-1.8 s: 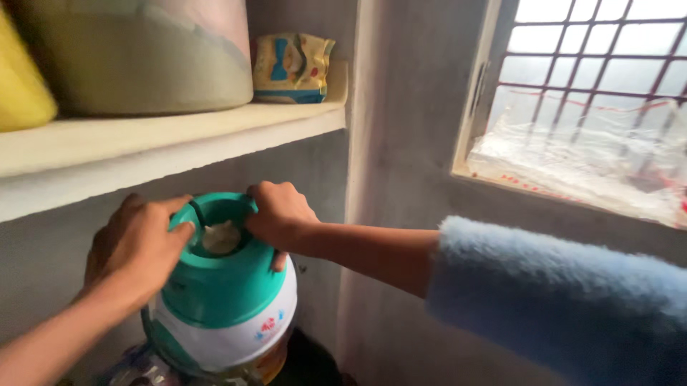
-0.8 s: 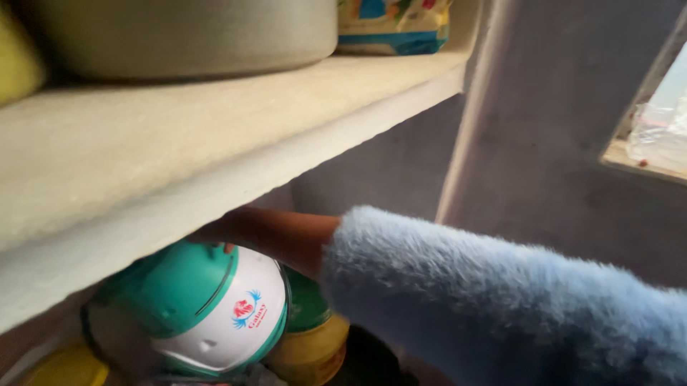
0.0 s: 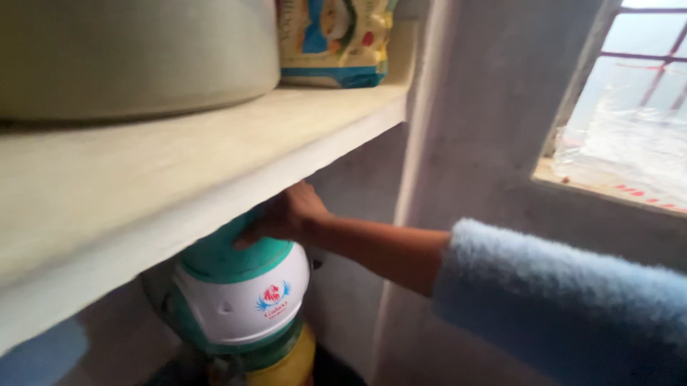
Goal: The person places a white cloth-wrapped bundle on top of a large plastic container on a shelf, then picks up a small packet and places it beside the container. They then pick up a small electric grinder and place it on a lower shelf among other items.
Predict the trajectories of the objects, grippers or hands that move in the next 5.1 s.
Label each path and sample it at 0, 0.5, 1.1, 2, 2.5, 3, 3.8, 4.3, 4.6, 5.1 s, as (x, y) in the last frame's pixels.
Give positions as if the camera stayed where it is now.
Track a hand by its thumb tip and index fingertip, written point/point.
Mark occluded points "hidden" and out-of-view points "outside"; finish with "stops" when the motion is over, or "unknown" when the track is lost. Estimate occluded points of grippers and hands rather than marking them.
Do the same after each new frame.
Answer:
green and white mixer grinder base: (242, 281) (242, 271) (246, 249) (239, 251) (242, 250) (244, 247) (269, 236) (260, 236) (270, 233) (277, 236)
yellow plastic tub with red lettering: (281, 365) (281, 365) (281, 365) (281, 365) (281, 365) (281, 365) (281, 365) (281, 365) (281, 341) (279, 337)
left hand: (166, 198)/(154, 179) (193, 202)/(183, 181) (238, 261)/(195, 192) (230, 277)/(205, 176) (230, 271)/(209, 179) (240, 264)/(217, 177) (261, 261)/(247, 172) (242, 257)/(235, 172) (263, 261)/(241, 167) (271, 268)/(255, 172)
right hand: (241, 249)/(243, 183) (231, 260)/(238, 181) (229, 242)/(249, 168) (248, 261)/(227, 172) (264, 256)/(235, 173) (270, 247)/(240, 169) (269, 237)/(272, 161) (299, 332)/(314, 253) (271, 358)/(330, 301) (252, 353)/(311, 325)

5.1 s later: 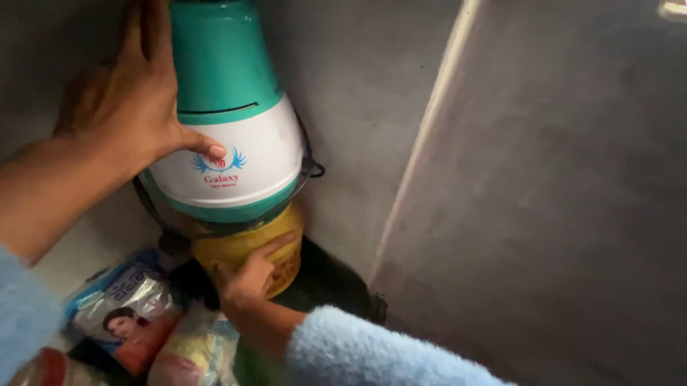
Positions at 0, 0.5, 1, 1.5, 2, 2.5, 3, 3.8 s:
green and white mixer grinder base: (222, 120) (227, 109) (213, 141) (261, 82) stops
yellow plastic tub with red lettering: (252, 255) (250, 253) (302, 224) stops
left hand: (214, 163)/outside (207, 152)/outside (207, 118)/outside outside outside unknown
right hand: (222, 274)/(291, 241) (274, 244)/(314, 189) (289, 150)/(298, 55) (381, 180)/(305, 157) (400, 302)/(321, 280) (419, 328)/(324, 307) (580, 196)/(498, 170) (630, 316)/(550, 304)

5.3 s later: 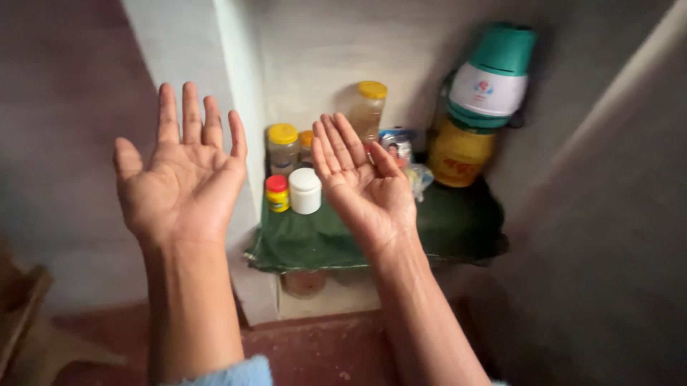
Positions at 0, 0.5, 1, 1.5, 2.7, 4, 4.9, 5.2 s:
left hand: (117, 140)/(167, 81) outside/(68, 123) outside outside outside unknown
right hand: (370, 144)/(337, 111) (316, 179)/(272, 147) (285, 221)/(232, 188) (196, 224)/(139, 183) (142, 294)/(70, 232) unknown

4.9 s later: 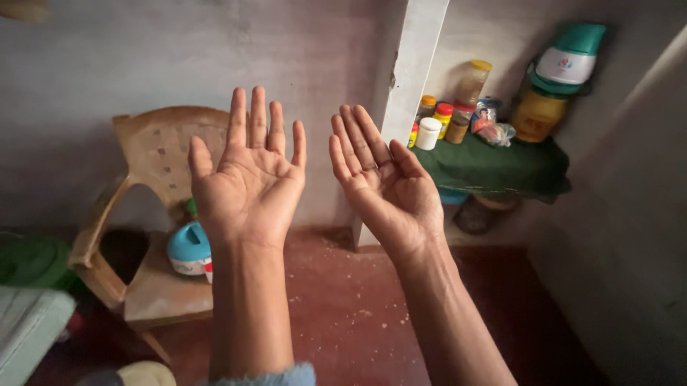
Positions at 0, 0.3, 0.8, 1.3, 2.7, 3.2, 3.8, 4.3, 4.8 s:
steel mixer jar with clear lid and teal handle: hidden outside outside outside outside outside outside outside (93, 328)
left hand: (191, 135)/(239, 85) (125, 177)/(187, 112) outside outside outside outside outside outside (39, 280)/(100, 292)
right hand: (392, 143)/(359, 105) (368, 174)/(332, 131) (203, 216)/(146, 162) outside outside outside outside/(106, 366) outside/(91, 382) outside/(112, 269)

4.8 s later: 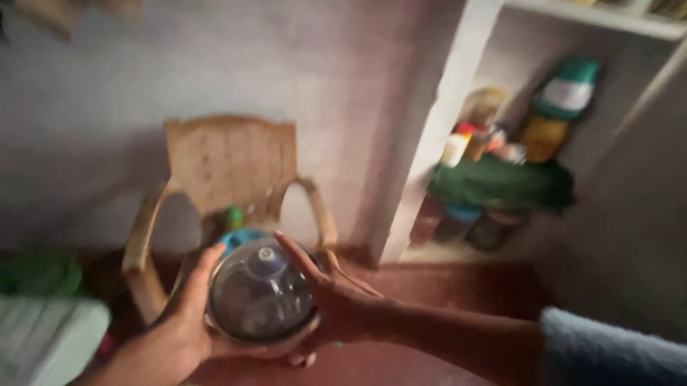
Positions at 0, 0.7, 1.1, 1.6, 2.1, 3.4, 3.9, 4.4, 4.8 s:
steel mixer jar with clear lid and teal handle: (263, 295) (556, 48) (570, 64) (624, 101) (632, 118) (567, 153) (562, 149) (554, 158) (546, 165)
left hand: (209, 248)/(241, 270) outside/(504, 23) outside/(571, 44) (621, 48)/(622, 85) (613, 87)/(610, 107) (533, 143)/(533, 158) (546, 134)/(540, 147) (538, 143)/(528, 156) (534, 149)/(520, 162)
right hand: (302, 364)/(286, 236) (602, 101)/outside (582, 101)/(614, 18) (640, 97)/(638, 79) (646, 116)/(638, 103) (570, 153)/(576, 151) (559, 153)/(578, 150) (553, 160)/(567, 157) (541, 165)/(562, 175)

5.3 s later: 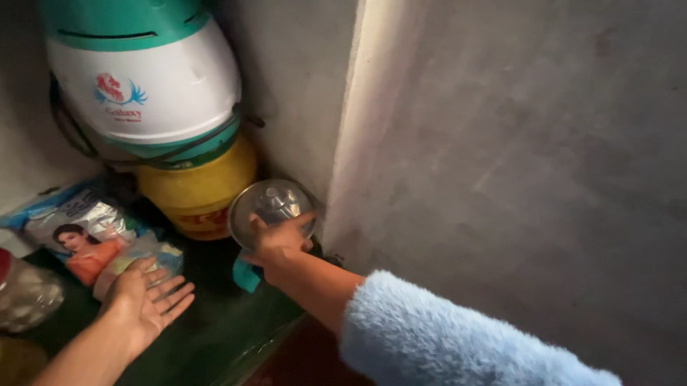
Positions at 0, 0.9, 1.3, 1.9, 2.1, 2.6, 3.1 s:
steel mixer jar with clear lid and teal handle: (272, 220) (275, 215) (281, 242) stops
left hand: (151, 259)/(165, 272) (117, 256)/(141, 269) (53, 230)/(100, 238) outside outside unknown
right hand: (281, 202)/(315, 237) (295, 196)/(324, 212) (220, 210)/(250, 172) (25, 243)/(26, 233) outside outside outside

